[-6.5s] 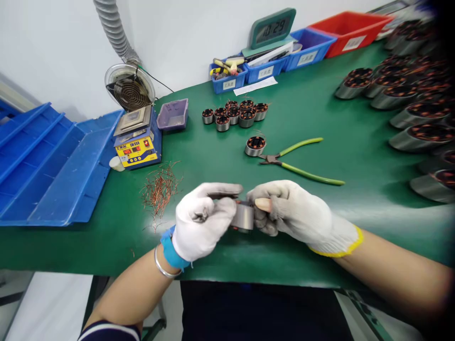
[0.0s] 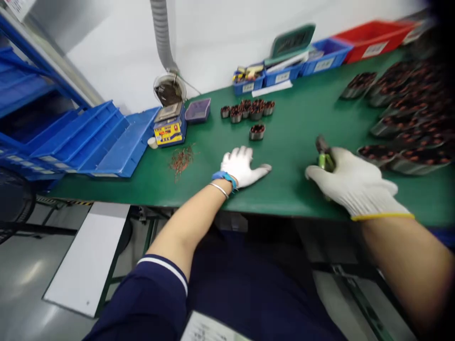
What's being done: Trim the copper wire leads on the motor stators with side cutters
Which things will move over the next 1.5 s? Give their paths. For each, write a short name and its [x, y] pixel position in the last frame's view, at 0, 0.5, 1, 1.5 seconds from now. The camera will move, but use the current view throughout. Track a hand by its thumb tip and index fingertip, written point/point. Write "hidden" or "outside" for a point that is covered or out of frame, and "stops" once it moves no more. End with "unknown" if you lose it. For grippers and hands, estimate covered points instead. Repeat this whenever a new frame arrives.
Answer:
left hand: [270, 166]/[252, 151] [197, 165]/[183, 153] [190, 164]/[184, 158] [192, 170]/[192, 166]

